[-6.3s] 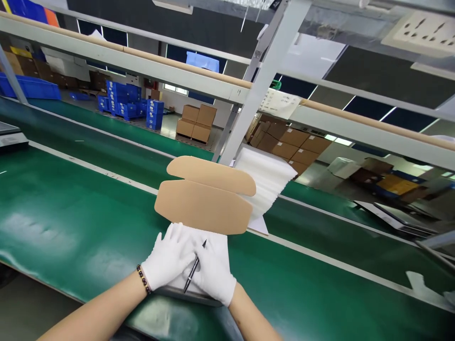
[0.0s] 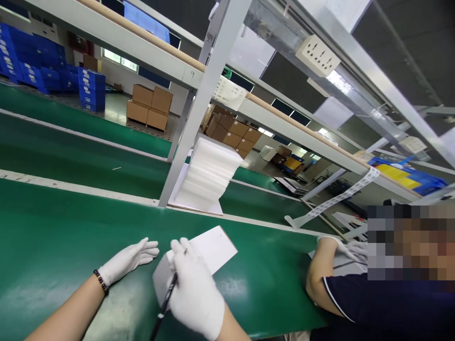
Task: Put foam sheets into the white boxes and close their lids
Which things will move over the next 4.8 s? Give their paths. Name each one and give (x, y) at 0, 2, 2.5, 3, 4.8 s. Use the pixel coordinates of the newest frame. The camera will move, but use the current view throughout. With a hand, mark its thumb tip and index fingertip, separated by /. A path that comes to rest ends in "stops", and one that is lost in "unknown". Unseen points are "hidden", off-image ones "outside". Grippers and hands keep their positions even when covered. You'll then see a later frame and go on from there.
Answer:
white cardboard box: (199, 260) hidden hidden hidden (289, 260)
white cardboard box: hidden hidden hidden (108, 300) (137, 308)
black pen: (164, 305) hidden hidden (175, 307) hidden
left hand: (149, 237)/(160, 246) outside (19, 230)/(13, 244) (95, 238)/(93, 226) (121, 254)/(130, 243)

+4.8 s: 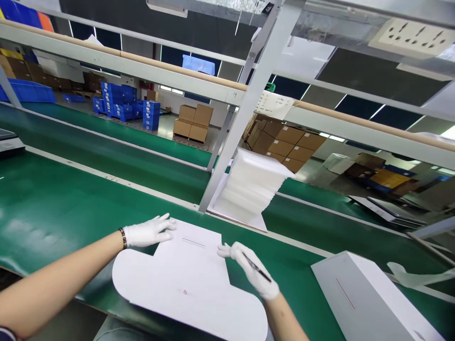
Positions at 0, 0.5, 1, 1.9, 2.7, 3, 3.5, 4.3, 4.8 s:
white cardboard box: (191, 275) (185, 290) (192, 268) (193, 260) (209, 276) (207, 274) (206, 273) (237, 261) (349, 281)
black pen: hidden hidden (227, 325) (240, 270) (275, 250) (260, 237) (258, 237) (213, 302) (296, 289)
left hand: (173, 240)/(178, 235) (161, 295)/(162, 259) (170, 261)/(164, 234) (161, 242)/(165, 232) (201, 249)/(203, 267) (199, 248)/(207, 261) (200, 249)/(206, 259) (194, 244)/(200, 250) (212, 246)/(208, 255)

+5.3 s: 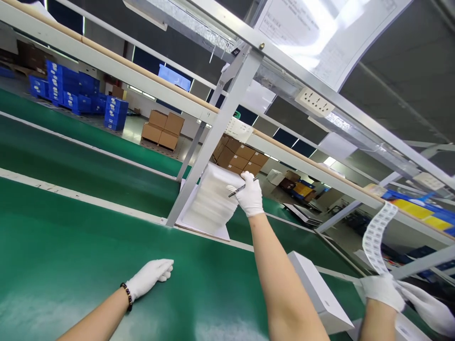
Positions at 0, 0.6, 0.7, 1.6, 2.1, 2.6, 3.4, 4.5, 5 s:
white cardboard box: outside outside outside outside outside outside outside outside (43, 262)
white foam sheet: (229, 177) (233, 226) (207, 245) (196, 247) (195, 243) (196, 242) (198, 243) hidden (131, 276)
black pen: (240, 188) (231, 275) (212, 283) (194, 285) (195, 281) (195, 282) (195, 284) hidden (168, 313)
left hand: (174, 261)/(175, 269) (172, 256)/(174, 261) (172, 255)/(174, 260) (168, 251)/(167, 254) (161, 249)/(160, 252) (153, 253)/(154, 253) (153, 255)/(154, 254) outside unknown
right hand: (232, 183)/(239, 177) (225, 247)/(235, 250) (207, 262)/(212, 266) (191, 272)/(195, 275) stops

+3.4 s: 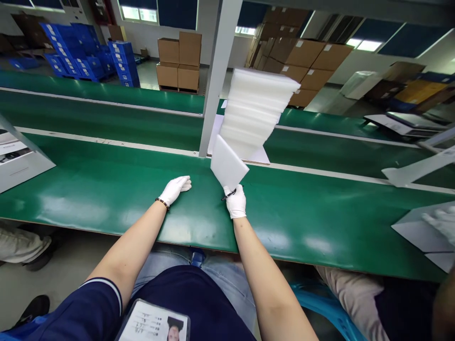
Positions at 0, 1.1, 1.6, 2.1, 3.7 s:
white cardboard box: (21, 161) (37, 160) (109, 177) (181, 194) (198, 201)
white foam sheet: (228, 165) hidden (171, 186) (181, 191) hidden
black pen: (230, 194) hidden (204, 205) (201, 204) (255, 216)
left hand: (188, 176)/(190, 177) (49, 175)/(40, 166) unknown

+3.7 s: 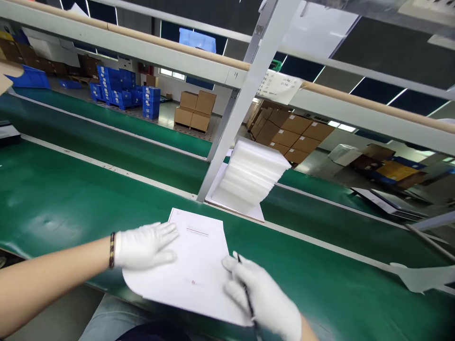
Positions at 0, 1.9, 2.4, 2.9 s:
white cardboard box: (191, 265) (200, 254) (208, 261) hidden
black pen: (248, 296) (249, 268) (278, 251) (264, 236)
left hand: (171, 253)/(179, 234) (178, 232)/(176, 209) (203, 237)/(196, 250) unknown
right hand: (232, 274)/(233, 276) (235, 249)/(226, 249) (256, 230)/(245, 235) (240, 226)/(247, 244)

